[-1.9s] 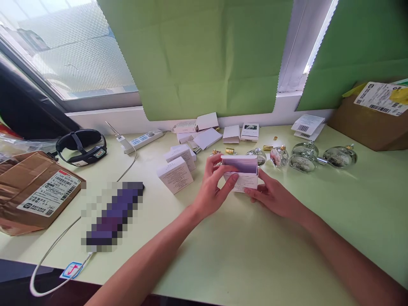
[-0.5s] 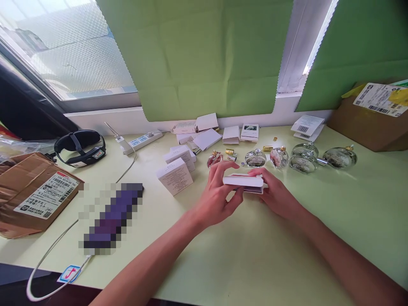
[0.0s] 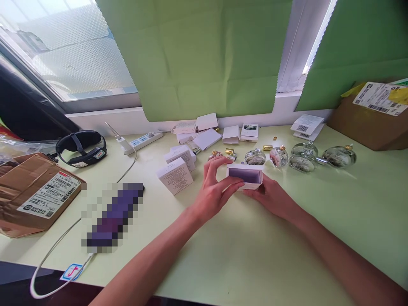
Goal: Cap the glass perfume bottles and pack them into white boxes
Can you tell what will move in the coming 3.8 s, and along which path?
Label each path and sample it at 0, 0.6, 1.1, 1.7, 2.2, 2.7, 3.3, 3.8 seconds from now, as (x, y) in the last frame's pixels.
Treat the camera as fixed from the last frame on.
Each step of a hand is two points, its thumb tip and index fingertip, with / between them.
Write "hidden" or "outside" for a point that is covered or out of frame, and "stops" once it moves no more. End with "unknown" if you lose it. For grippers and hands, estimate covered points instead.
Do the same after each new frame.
white printed perfume box: (245, 177) (232, 175) (234, 180) (245, 206) (253, 217) (247, 192) (289, 182) (289, 182)
round glass perfume bottle with pink label: (278, 156) (278, 156) (278, 156) (279, 157) (279, 155) (280, 152) (263, 167) (265, 168)
left hand: (238, 185)/(241, 182) (222, 168)/(223, 170) (227, 169)/(226, 173) (240, 182)/(233, 189) (257, 240)/(252, 206) (250, 200)/(237, 196) (239, 190)/(241, 187) (231, 185)/(234, 178)
right hand: (244, 188)/(243, 179) (287, 155)/(289, 155) (278, 163)/(289, 149) (274, 165)/(286, 152) (282, 156)/(286, 149) (284, 154)/(285, 147) (269, 168)/(265, 159) (270, 167)/(268, 161)

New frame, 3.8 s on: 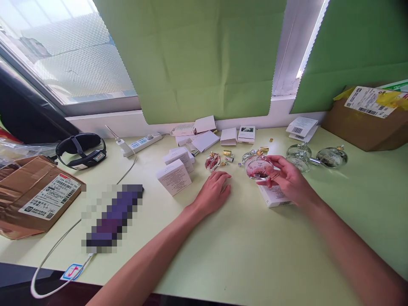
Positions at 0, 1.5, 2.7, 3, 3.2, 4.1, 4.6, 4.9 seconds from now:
round glass perfume bottle with pink label: (259, 168) (240, 180) (236, 183) (236, 184) (235, 184) stops
small gold spray nozzle: (223, 164) hidden (235, 171) (236, 172) hidden hidden hidden hidden
left hand: (230, 186)/(233, 179) (223, 176)/(227, 174) (237, 173)/(237, 167) (238, 175)/(236, 168) (238, 175)/(235, 167) (234, 176)/(239, 171) stops
right hand: (266, 167)/(264, 162) (244, 182)/(244, 176) (242, 188)/(241, 166) (242, 188)/(235, 171) (243, 188)/(233, 172) stops

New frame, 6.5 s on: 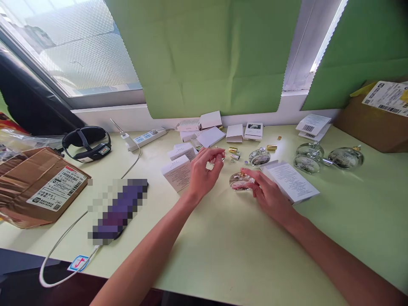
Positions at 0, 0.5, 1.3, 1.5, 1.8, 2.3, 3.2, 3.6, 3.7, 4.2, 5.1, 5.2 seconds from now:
white printed perfume box: (294, 182) (294, 182) (294, 182) (294, 182) (294, 182) (294, 182) (294, 182) (294, 182) (294, 182) (288, 179) (279, 174) (267, 168)
round glass perfume bottle with pink label: (241, 182) (244, 177) (242, 178) (243, 178) (242, 180) (242, 180) (242, 180) (242, 180) (242, 180) (256, 169) (290, 138) (282, 136)
gold perfume cap: (233, 150) (237, 153) (243, 158) (243, 162) (245, 166) (243, 170) (243, 171) (243, 172) (243, 172) (264, 155) (314, 116) (301, 112)
left hand: (219, 155)/(226, 152) (234, 154)/(239, 151) (243, 163)/(249, 161) (242, 164)/(251, 165) (246, 167)/(253, 166) (248, 164)/(249, 170) (244, 165)/(243, 168) (242, 166)/(242, 169) (242, 167)/(243, 169) (243, 152)/(239, 154) (268, 167)/(263, 165) (260, 161)/(257, 160)
right hand: (253, 184)/(240, 172) (252, 181)/(247, 163) (249, 181)/(247, 165) (248, 181)/(247, 166) (248, 181)/(247, 167) (249, 183)/(248, 161) (250, 183)/(244, 165) (250, 184)/(244, 168) (251, 183)/(245, 168) (262, 172)/(274, 146) (294, 140)/(295, 128) (288, 137)/(286, 127)

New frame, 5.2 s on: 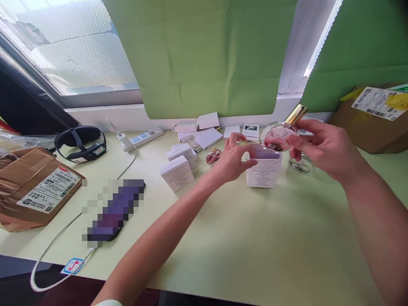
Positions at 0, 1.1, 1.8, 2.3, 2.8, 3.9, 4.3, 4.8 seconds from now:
white printed perfume box: (264, 168) (256, 170) stops
round glass perfume bottle with pink label: (279, 138) hidden hidden (258, 156) (257, 156) (260, 159) stops
gold perfume cap: (296, 115) hidden hidden (263, 140) (258, 143) (261, 150) (261, 152) (261, 155)
left hand: (257, 162)/(255, 161) (249, 166)/(248, 162) (248, 167)/(246, 161) (248, 167)/(246, 156) (257, 159)/(253, 154) (258, 162)/(257, 156) (256, 163)/(254, 158) (256, 164)/(253, 160)

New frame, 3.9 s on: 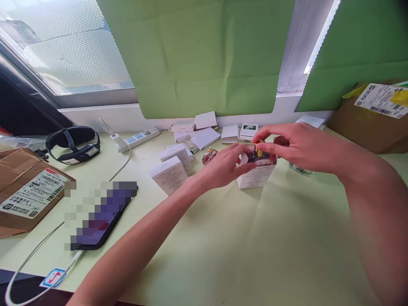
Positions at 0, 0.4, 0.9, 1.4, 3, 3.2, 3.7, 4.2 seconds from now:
gold perfume cap: (259, 150) (258, 152) (259, 156) (255, 159) (256, 164) stops
left hand: (256, 164)/(255, 157) (254, 165)/(252, 159) (254, 166)/(251, 161) (253, 166)/(250, 159) (251, 161)/(250, 152) (248, 159)/(251, 151) (249, 162)/(251, 159) (251, 165)/(254, 157)
right hand: (256, 146)/(255, 150) (256, 147)/(256, 150) (256, 151)/(258, 155) (251, 155)/(253, 159) (277, 151)/(271, 146) (278, 162)/(266, 154) (267, 160)/(272, 166) (266, 164)/(261, 162)

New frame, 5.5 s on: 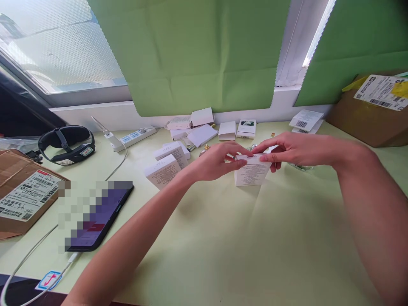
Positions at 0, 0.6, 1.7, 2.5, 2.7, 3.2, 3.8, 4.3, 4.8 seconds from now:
white printed perfume box: (252, 172) (252, 171) (252, 172) (252, 173) (252, 172) (252, 171) (253, 171) (239, 174) (200, 181)
left hand: (249, 162)/(256, 160) (247, 163)/(258, 160) (249, 164)/(257, 153) (254, 162)/(254, 153) (254, 162)/(253, 153) (254, 160)/(252, 152) (257, 162)/(256, 152) (239, 165)/(246, 154) (193, 176)/(209, 164)
right hand: (261, 162)/(248, 157) (263, 164)/(247, 155) (263, 160)/(252, 154) (261, 164)/(250, 160) (259, 162)/(250, 159) (262, 164)/(253, 157) (266, 160)/(258, 154) (322, 105)/(322, 106) (318, 110)/(317, 109)

